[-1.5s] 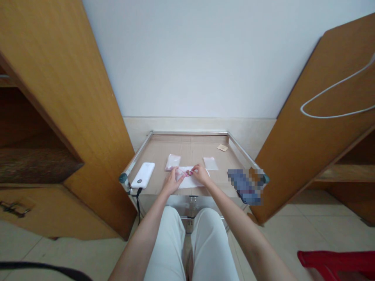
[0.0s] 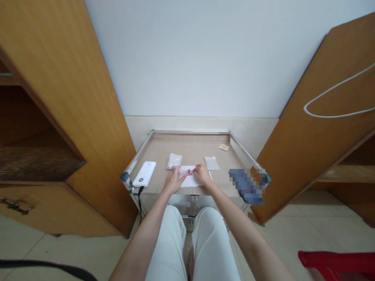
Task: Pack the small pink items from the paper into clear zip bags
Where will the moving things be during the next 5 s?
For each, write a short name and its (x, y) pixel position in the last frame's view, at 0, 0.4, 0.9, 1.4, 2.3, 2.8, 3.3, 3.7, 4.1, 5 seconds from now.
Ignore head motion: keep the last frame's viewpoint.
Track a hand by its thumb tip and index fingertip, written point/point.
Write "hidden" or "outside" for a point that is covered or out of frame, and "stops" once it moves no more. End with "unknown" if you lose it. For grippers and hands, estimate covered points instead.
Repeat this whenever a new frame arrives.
right hand: (196, 171)/(192, 172) (195, 168)/(193, 169) (189, 165)/(188, 168) (192, 171)/(193, 174) (197, 171)/(191, 169) (195, 170)/(192, 171) (188, 167)/(186, 169) (191, 172)/(189, 172) stops

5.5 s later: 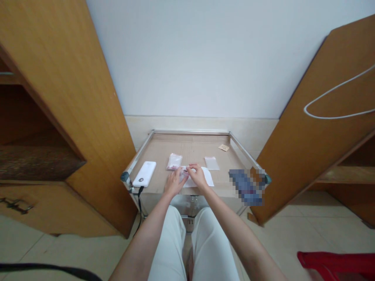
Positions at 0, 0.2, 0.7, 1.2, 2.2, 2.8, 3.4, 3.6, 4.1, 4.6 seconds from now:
clear zip bag: (181, 174) (181, 174) (183, 172) (186, 170) (186, 180) (187, 181) (186, 182) stops
left hand: (186, 176)/(183, 168) (186, 176)/(183, 168) (186, 174)/(182, 166) (190, 173)/(185, 165) (185, 171)/(184, 173) (184, 170)/(183, 172) (186, 172)/(185, 175) stops
right hand: (189, 167)/(188, 168) (191, 167)/(189, 169) (190, 171)/(188, 174) (194, 169)/(192, 173) (193, 170)/(194, 176) (193, 170)/(194, 177) (190, 172)/(190, 176) (190, 172)/(190, 176) (190, 173)/(190, 177) (188, 176)/(187, 176)

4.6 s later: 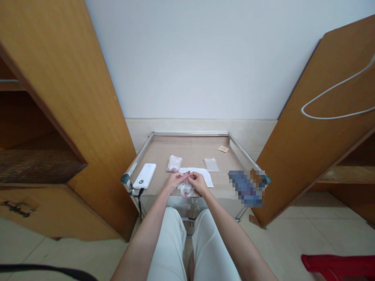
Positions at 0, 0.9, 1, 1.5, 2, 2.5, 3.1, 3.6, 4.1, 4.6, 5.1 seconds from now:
clear zip bag: (186, 186) (185, 185) (185, 185) (185, 183) (187, 181) (186, 181) (187, 177) (188, 175) (178, 160) (176, 162) (175, 163)
left hand: (187, 177)/(186, 178) (187, 176)/(185, 179) (187, 176)/(185, 179) (185, 173)/(185, 176) (185, 173)/(184, 176) (184, 172)/(184, 176) (185, 173)/(181, 171) (191, 185)/(187, 174) (182, 166)/(178, 156) (181, 165)/(173, 157) (181, 167)/(178, 159)
right hand: (188, 178)/(186, 178) (187, 176)/(187, 179) (187, 175)/(187, 180) (190, 173)/(188, 177) (192, 171)/(191, 177) (191, 172)/(192, 179) (194, 170)/(193, 175) stops

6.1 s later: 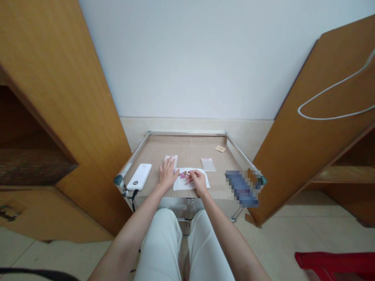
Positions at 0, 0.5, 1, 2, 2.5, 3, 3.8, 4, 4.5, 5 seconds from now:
clear zip bag: (208, 165) (208, 165) (208, 165) (207, 163) (206, 164) (187, 169) (180, 177) stops
left hand: (178, 169)/(175, 160) (175, 174)/(177, 178) (173, 173)/(175, 177) (173, 174)/(175, 177) (172, 173)/(174, 176) (178, 168)/(175, 165) (177, 171)/(180, 175) stops
right hand: (191, 171)/(189, 174) (190, 171)/(189, 174) (195, 167)/(193, 168) (207, 170)/(209, 168) (205, 166)/(204, 168) (188, 180)/(187, 181) (187, 175)/(182, 175) (184, 174)/(181, 176) (182, 174)/(181, 176) (182, 175)/(182, 179)

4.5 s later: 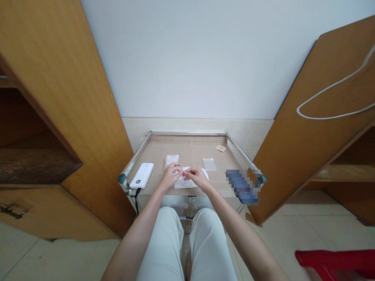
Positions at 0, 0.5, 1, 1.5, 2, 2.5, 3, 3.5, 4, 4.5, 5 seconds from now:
left hand: (183, 171)/(183, 174) (182, 173)/(182, 176) (181, 174)/(181, 177) (181, 174)/(182, 178) (184, 183)/(184, 170) (184, 185)/(183, 170) (182, 175)/(180, 168) (181, 176)/(177, 167) stops
right hand: (184, 172)/(183, 175) (184, 173)/(184, 177) (188, 173)/(188, 174) (183, 178)/(180, 176) (182, 182)/(181, 175) (184, 177)/(182, 175) (194, 169)/(193, 166) (188, 171)/(190, 175) (192, 169)/(192, 170) (182, 166)/(182, 169) (189, 171)/(188, 171)

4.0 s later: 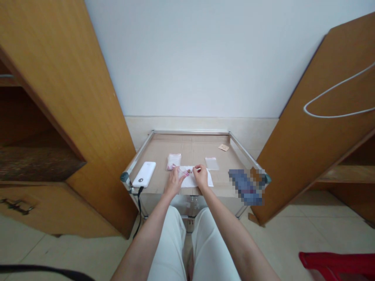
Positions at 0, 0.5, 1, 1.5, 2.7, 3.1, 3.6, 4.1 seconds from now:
right hand: (194, 168)/(194, 169) (184, 165)/(185, 168) (191, 170)/(190, 171) (192, 168)/(192, 168) (192, 168)/(190, 168) (193, 166)/(191, 167) (185, 164)/(185, 166) (188, 170)/(186, 171)

